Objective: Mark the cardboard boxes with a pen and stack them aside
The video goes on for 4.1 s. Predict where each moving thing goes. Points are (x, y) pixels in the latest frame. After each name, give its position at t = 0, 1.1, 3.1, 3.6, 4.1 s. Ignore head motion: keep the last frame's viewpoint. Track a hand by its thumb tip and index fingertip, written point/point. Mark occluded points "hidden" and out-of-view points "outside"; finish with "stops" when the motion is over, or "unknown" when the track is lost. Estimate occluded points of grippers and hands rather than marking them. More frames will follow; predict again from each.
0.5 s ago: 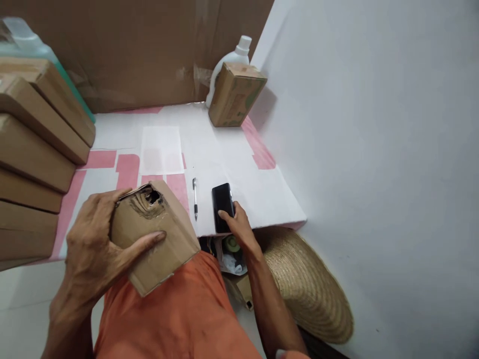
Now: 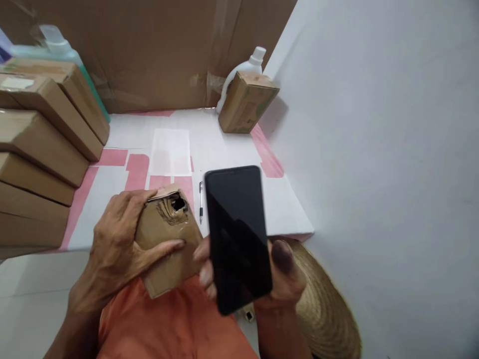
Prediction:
small plain cardboard box with a torn corner: (169, 242) (147, 237) (98, 122) (96, 116) (102, 117)
black smartphone: (238, 238) hidden (230, 199) stops
left hand: (176, 230)/(161, 194) (164, 227)/(147, 191) unknown

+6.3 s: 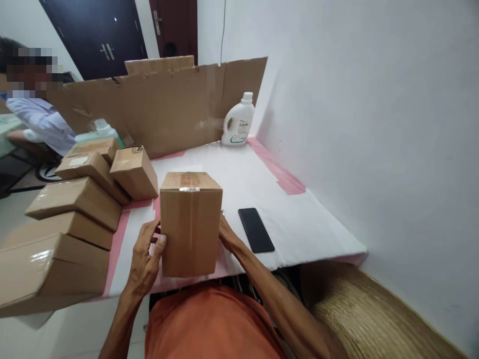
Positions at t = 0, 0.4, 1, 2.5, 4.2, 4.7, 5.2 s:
cardboard box with green print: (191, 223) (191, 223) (180, 215) (213, 336) hidden hidden hidden
black and clear pen: (225, 217) (225, 217) (225, 217) (225, 217) (225, 217) (225, 217) (221, 227)
left hand: (162, 235)/(164, 221) (171, 240)/(158, 210) (155, 245)/(150, 213) (176, 271)/(173, 243) unknown
right hand: (205, 211)/(199, 218) (204, 221)/(201, 219) (215, 210)/(210, 239) (179, 265)/(198, 254) (288, 206)/(280, 214) (274, 240)/(275, 242) (228, 232)/(233, 241)

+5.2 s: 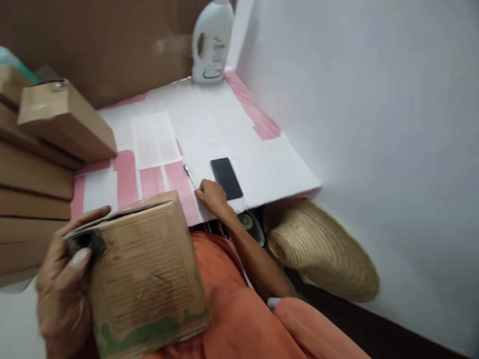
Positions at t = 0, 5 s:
black and clear pen: (192, 181) (161, 185)
right hand: (196, 185)/(200, 193) (110, 264)/(80, 316)

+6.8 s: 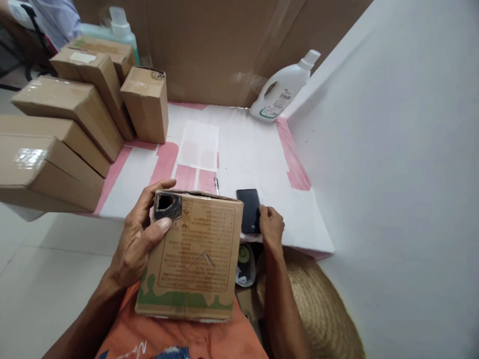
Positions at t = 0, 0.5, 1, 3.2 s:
cardboard box with green print: (192, 255) (188, 249) (235, 159) (364, 134)
right hand: (259, 204)/(254, 211) (212, 272)/(206, 224) (272, 159)/(254, 152) (258, 245)/(257, 244)

